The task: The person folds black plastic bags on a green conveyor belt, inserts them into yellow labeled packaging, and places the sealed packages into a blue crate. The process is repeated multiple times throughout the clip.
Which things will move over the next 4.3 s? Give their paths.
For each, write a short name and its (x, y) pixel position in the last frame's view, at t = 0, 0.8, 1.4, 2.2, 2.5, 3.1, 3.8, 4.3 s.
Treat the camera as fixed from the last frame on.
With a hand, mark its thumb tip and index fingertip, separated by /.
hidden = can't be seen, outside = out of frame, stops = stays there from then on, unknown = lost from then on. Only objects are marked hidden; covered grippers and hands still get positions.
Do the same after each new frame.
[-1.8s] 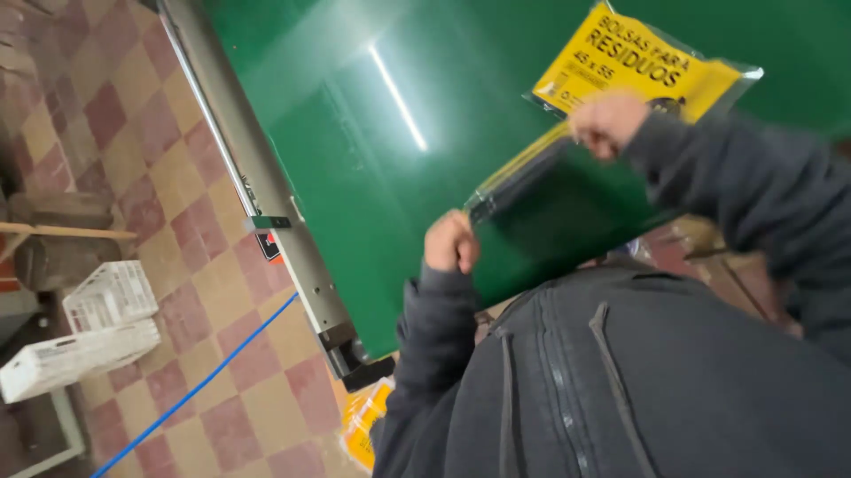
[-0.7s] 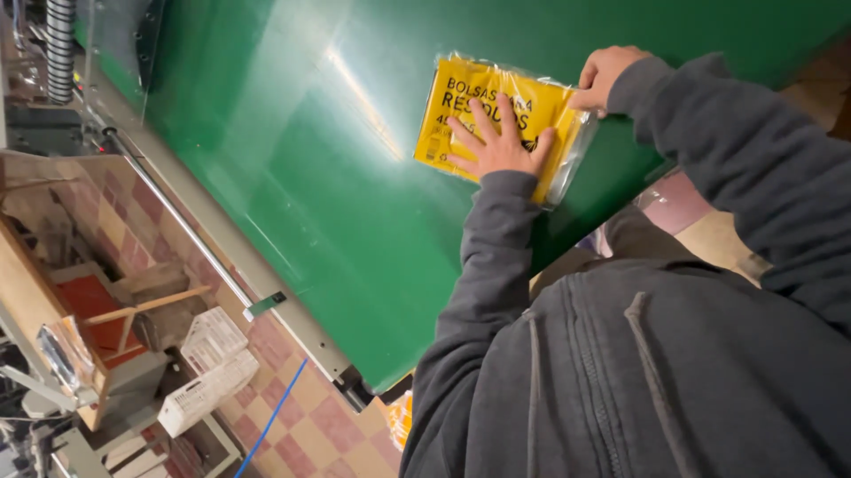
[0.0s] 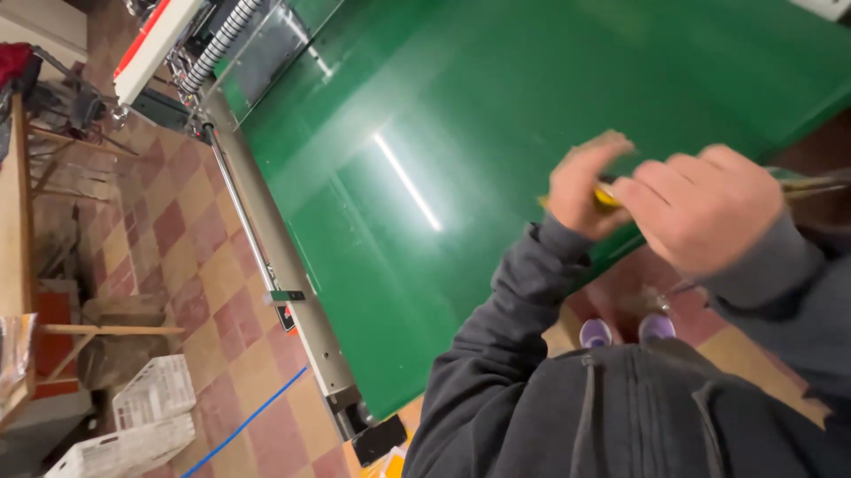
yellow trash bag package: (614, 194) outside outside outside outside outside outside outside
yellow trash bag package: (598, 197) outside outside outside outside outside outside outside
left hand: (640, 199)/(625, 142) outside outside outside outside outside outside outside
right hand: (640, 197)/(625, 185) outside outside outside outside outside outside outside

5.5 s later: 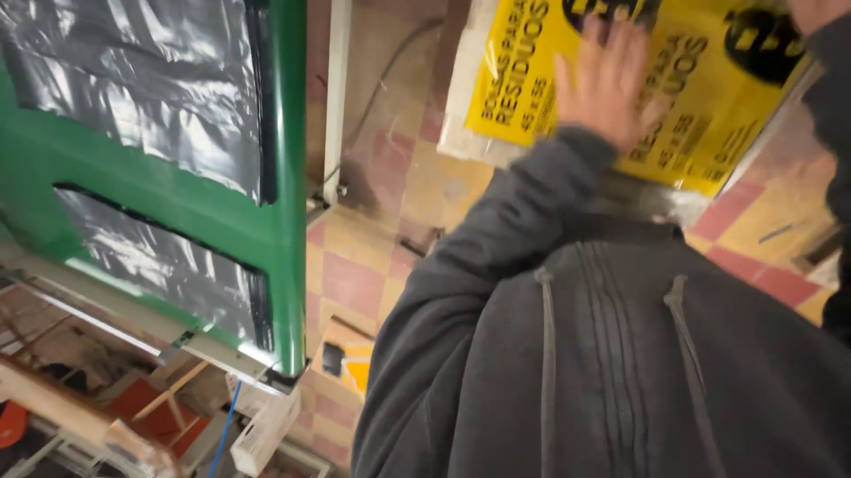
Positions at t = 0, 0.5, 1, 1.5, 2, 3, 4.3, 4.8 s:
yellow trash bag package: (711, 93) (711, 93) (711, 93) (740, 79) (731, 136) outside hidden hidden
yellow trash bag package: (539, 66) (559, 72) (603, 103) (614, 88) (581, 101) hidden hidden hidden
stack of black plastic bags: (170, 268) (170, 268) (170, 268) (170, 268) (170, 268) (170, 268) (64, 351) (70, 320)
left hand: (668, 99)/(643, 27) (602, 139)/(557, 71) (607, 150)/(552, 102) (594, 83)/(549, 55) (538, 100)/(530, 68) outside (108, 438)/(89, 439) (52, 393)/(53, 393)

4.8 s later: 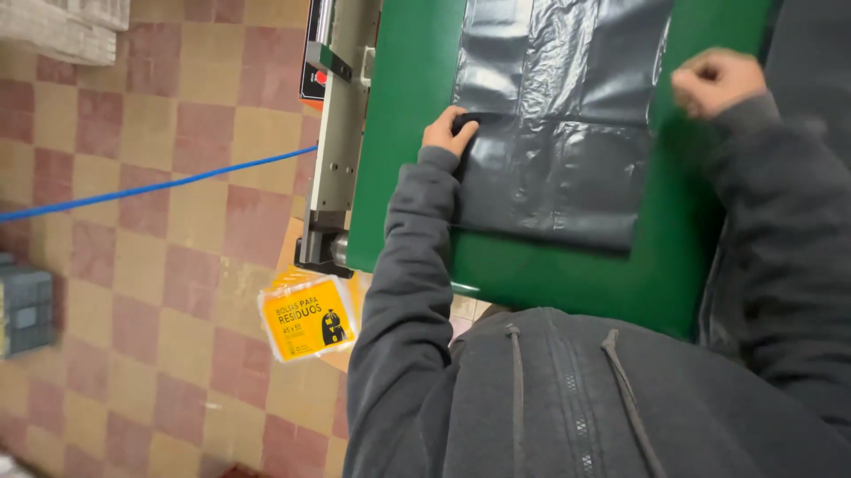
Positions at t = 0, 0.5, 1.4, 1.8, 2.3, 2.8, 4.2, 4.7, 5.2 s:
stack of black plastic bags: (558, 119) (552, 146) (531, 176) (517, 190) (547, 213) (508, 202) (532, 230) stops
stack of black plastic bags: (804, 66) (804, 66) (804, 66) (804, 66) (804, 66) (804, 66) (818, 175) (798, 181) (811, 230)
left hand: (475, 125)/(466, 114) (455, 138)/(445, 137) (507, 135)/(503, 101) (492, 222)/(490, 161) (484, 249)/(495, 247) (487, 181)/(473, 164) (687, 161)/(674, 157) (671, 182)/(656, 180) (663, 172)/(634, 179)
right hand: (676, 72)/(679, 84) (610, 58)/(632, 26) (526, 202)/(539, 158) (531, 184)/(572, 142) (506, 275)/(500, 250) (649, 287)/(644, 272) unknown

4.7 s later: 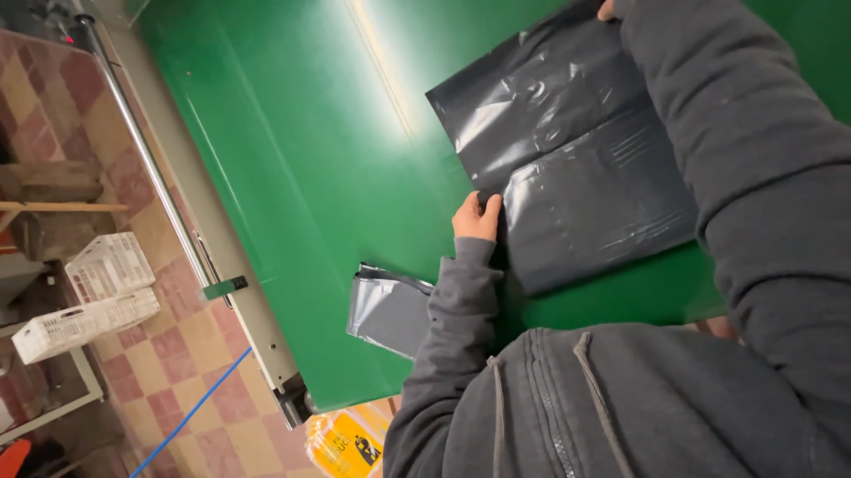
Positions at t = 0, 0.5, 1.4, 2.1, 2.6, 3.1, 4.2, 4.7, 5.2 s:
stack of black plastic bags: (565, 149) (609, 169) (619, 169) (619, 175) (643, 209) (654, 178) hidden hidden hidden
yellow labeled packaging sleeve: (346, 445) (346, 445) (346, 445) (346, 445) (346, 445) (346, 445) (346, 445) (361, 440) (391, 353)
left hand: (497, 195)/(491, 197) (490, 189)/(476, 205) (588, 214)/(568, 168) (560, 284)/(560, 255) (606, 275)/(616, 266) (602, 184)/(569, 179) (412, 420)/(408, 415) (378, 414)/(380, 412) (465, 320)/(460, 316)

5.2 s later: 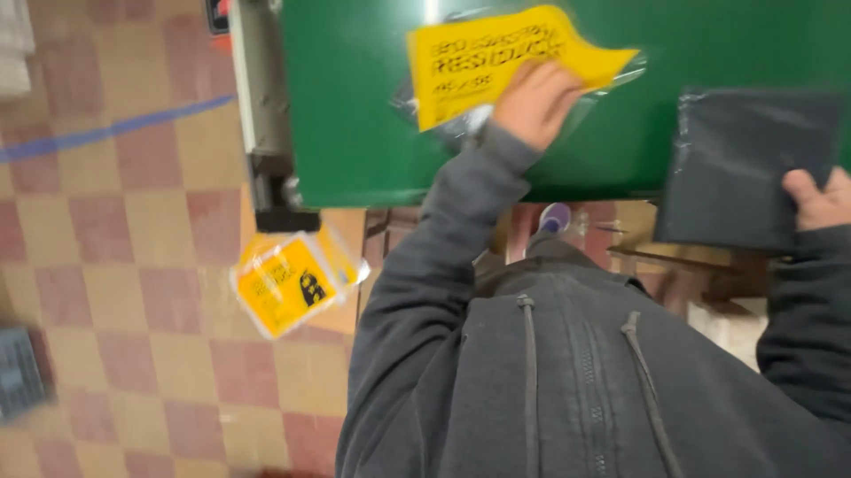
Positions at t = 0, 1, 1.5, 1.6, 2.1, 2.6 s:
stack of black plastic bags: hidden (663, 179) (663, 169) (649, 165) (655, 164) (654, 205)
yellow labeled packaging sleeve: (512, 66) (672, 25) (676, 19) (662, 22) (654, 31) (661, 99)
left hand: (567, 98)/(566, 89) (697, 112)/(699, 82) (638, 124)/(624, 111) (585, 124)/(568, 121) (588, 131)/(583, 139) (588, 187)/(582, 189)

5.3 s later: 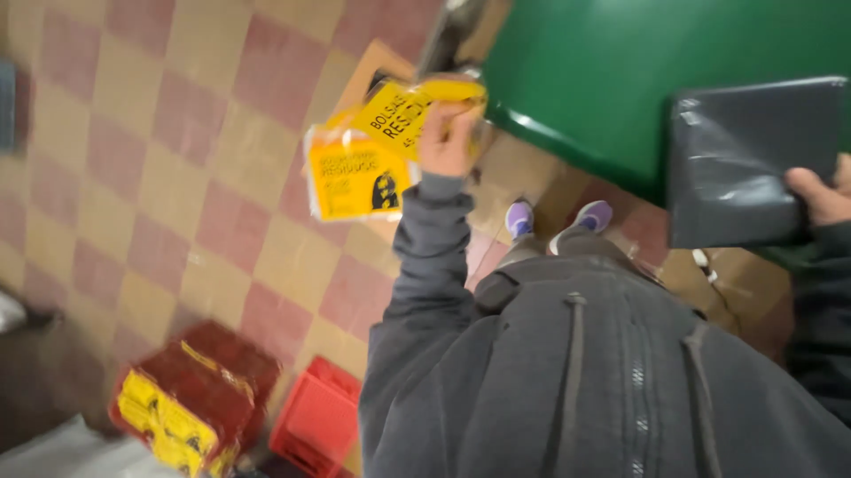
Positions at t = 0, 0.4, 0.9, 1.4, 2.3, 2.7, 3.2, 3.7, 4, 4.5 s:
stack of black plastic bags: (755, 162) (756, 225) (748, 188) (735, 190) (630, 191) (630, 164) (630, 158) (629, 179) (642, 216) outside
yellow labeled packaging sleeve: (419, 117) (668, 31) (654, 34) (654, 32) (674, 16) (640, 14) (639, 10) (661, 47) (667, 139) outside
left hand: (472, 115)/(469, 111) (688, 121)/(685, 96) (669, 107)/(663, 96) (673, 102)/(667, 91) (732, 97)/(741, 85) (577, 127)/(561, 126) (581, 120)/(573, 125) (582, 140)/(575, 143) (591, 219)/(585, 223) (823, 90)/(814, 108)
right hand: (801, 176)/(806, 165) (814, 245)/(812, 222) (806, 205)/(815, 173) (787, 205)/(794, 178) (669, 179)/(687, 155) (732, 95)/(723, 93) (730, 74)/(722, 80) (730, 130)/(727, 134) (740, 221)/(734, 229) outside

